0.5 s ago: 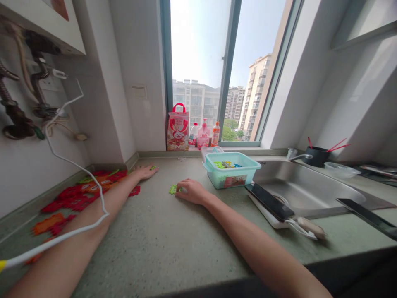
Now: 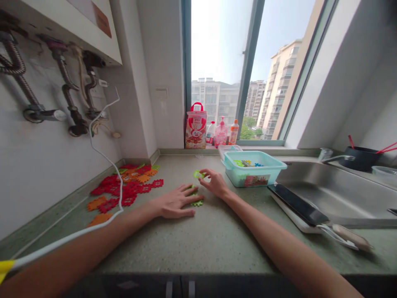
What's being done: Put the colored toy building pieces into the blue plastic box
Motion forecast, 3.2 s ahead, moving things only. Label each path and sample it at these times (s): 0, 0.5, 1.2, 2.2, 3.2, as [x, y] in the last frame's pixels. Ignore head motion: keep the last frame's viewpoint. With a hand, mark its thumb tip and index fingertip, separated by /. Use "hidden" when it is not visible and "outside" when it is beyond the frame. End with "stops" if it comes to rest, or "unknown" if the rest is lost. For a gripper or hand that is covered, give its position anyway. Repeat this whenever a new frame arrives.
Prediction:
green toy piece: [198, 175] [191, 181] [195, 186] [190, 187] [190, 189]
bunch of green toy pieces: [193, 193] [184, 192] [181, 192] [190, 191] [190, 191]
left hand: [194, 214]/[203, 198] [175, 181]/[176, 184] [177, 197]/[178, 191] [189, 194]/[185, 185] [185, 196]/[183, 187]
right hand: [199, 179]/[198, 174] [194, 187]/[188, 182] [195, 190]/[194, 182] [195, 198]/[200, 192] [195, 211]/[197, 199]

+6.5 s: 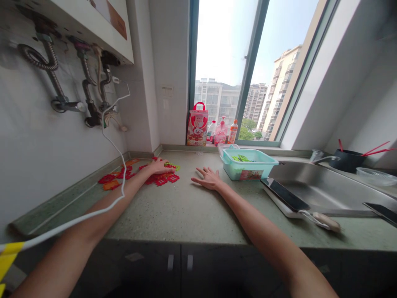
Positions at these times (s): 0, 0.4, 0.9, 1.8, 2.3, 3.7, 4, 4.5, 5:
stack of green toy pieces: hidden [192, 187] [193, 188] [193, 188] [191, 189] [194, 187] [194, 186] [200, 173] [256, 159]
green toy piece: hidden hidden hidden [160, 162] [178, 177] hidden hidden hidden hidden
right hand: [192, 179]/[197, 168] [193, 180]/[189, 171] [199, 181]/[198, 179] [204, 179]/[200, 173] [196, 193]/[190, 189] [196, 193]/[194, 189] [198, 193]/[194, 188] [205, 178]/[201, 172] [257, 152]/[263, 152]

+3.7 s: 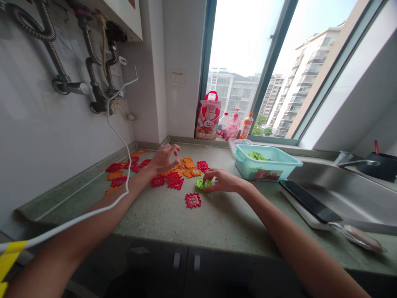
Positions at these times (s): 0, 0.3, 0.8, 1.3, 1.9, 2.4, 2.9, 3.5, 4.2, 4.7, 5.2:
stack of green toy pieces: [203, 184] [203, 183] [210, 169] [274, 157] hidden hidden hidden hidden hidden hidden hidden
red toy piece: [193, 200] [193, 200] [193, 200] [193, 200] [193, 200] [193, 200] [193, 200] [190, 200] [194, 187] [194, 187] [193, 184]
red toy piece: [205, 170] [205, 170] [205, 170] [205, 170] [202, 169] [208, 171] [210, 171] [192, 196] [194, 183] stops
red toy piece: [202, 166] [202, 166] [202, 166] [202, 166] [202, 166] [202, 166] [202, 166] [202, 166] [208, 155] [204, 167] [192, 178]
left hand: [181, 159]/[181, 153] [174, 154]/[173, 151] [172, 154]/[171, 152] [173, 155]/[172, 153] [183, 166]/[186, 163] [190, 178]/[192, 173] [189, 176]/[189, 172] [177, 168]/[175, 167] [195, 174]/[186, 173] [181, 157]/[171, 163] [174, 153]/[165, 160]
right hand: [206, 191]/[204, 185] [207, 191]/[203, 184] [216, 175]/[212, 168] [278, 150]/[284, 150] [201, 175]/[200, 164] [205, 175]/[207, 172] [211, 177]/[209, 173] [196, 207]/[188, 200] [206, 158]/[208, 158] [200, 171]/[201, 168] [189, 191]/[189, 181]

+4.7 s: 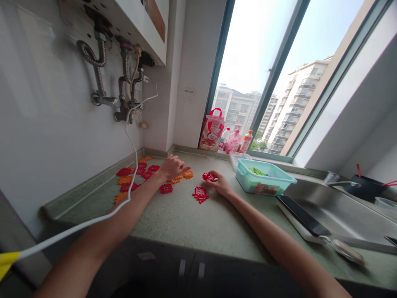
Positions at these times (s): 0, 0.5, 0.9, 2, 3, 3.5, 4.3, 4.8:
red toy piece: [200, 196] [199, 192] [202, 188] [270, 174] hidden hidden hidden hidden
red toy piece: [210, 177] [199, 187] [202, 185] hidden hidden hidden hidden hidden
stack of red toy pieces: hidden hidden hidden [153, 179] [195, 191] [195, 193] [203, 189] [219, 177]
orange toy piece: hidden hidden hidden hidden hidden hidden [179, 198] [206, 190]
left hand: [189, 167]/[179, 171] [183, 162]/[173, 168] [183, 162]/[173, 168] [164, 179]/[158, 175] [196, 184]/[196, 181] [159, 156]/[157, 157] [176, 187]/[169, 175] [201, 182]/[188, 175]
right hand: [205, 180]/[206, 178] [197, 199]/[196, 190] [202, 195]/[199, 186] [201, 186]/[198, 180] [200, 191]/[199, 188] [209, 189]/[204, 185] [202, 195]/[200, 190] [216, 182]/[214, 176]

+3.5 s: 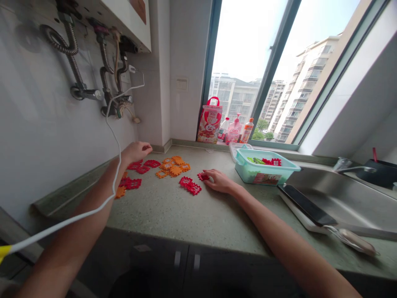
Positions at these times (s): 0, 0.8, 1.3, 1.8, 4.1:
stack of red toy pieces: [191, 186] [199, 182] [216, 169] [212, 167] [201, 173]
orange toy piece: hidden [165, 192] [195, 182] [187, 183] [187, 183]
left hand: [152, 150]/[151, 151] [171, 180]/[164, 169] [196, 175]/[184, 169] [197, 183]/[193, 175] [170, 155]/[171, 164]
right hand: [205, 181]/[200, 177] [197, 188]/[196, 183] [213, 174]/[210, 168] [210, 171]/[208, 164] [201, 178]/[197, 171]

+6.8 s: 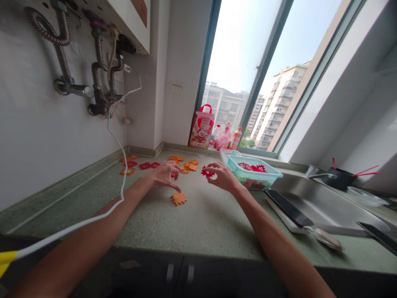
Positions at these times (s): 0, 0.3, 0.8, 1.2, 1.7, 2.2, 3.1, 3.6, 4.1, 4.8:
bunch of red toy pieces: [208, 172] [243, 158] [250, 167] hidden hidden hidden hidden hidden hidden hidden
orange toy piece: [164, 179] [164, 179] [180, 189] stops
bunch of red toy pieces: hidden hidden [191, 187] [193, 188] [199, 183] [217, 196] stops
red toy piece: hidden hidden hidden hidden [185, 177] [185, 177] [197, 182] [215, 178] [216, 183] [216, 191]
red toy piece: hidden hidden [156, 165] [156, 165] [156, 165] [156, 165] [161, 168] [175, 176] [183, 182] [183, 182]
red toy piece: hidden hidden [132, 164] [132, 164] [132, 164] [132, 164] [132, 164] [132, 164] [132, 164] [173, 173]
left hand: [181, 187]/[175, 180] [166, 169]/[167, 167] [182, 182]/[189, 183] [184, 186]/[181, 178] [178, 185]/[181, 178] [190, 183]/[191, 180] [164, 168]/[161, 166] [176, 179]/[178, 179] [167, 168]/[167, 166] [174, 175]/[175, 175]
right hand: [210, 176]/[204, 170] [241, 156]/[243, 150] [193, 188]/[189, 175] [191, 185]/[184, 177] [194, 190]/[192, 182] [206, 184]/[202, 177] [194, 182]/[193, 180] [213, 181]/[209, 181] unknown

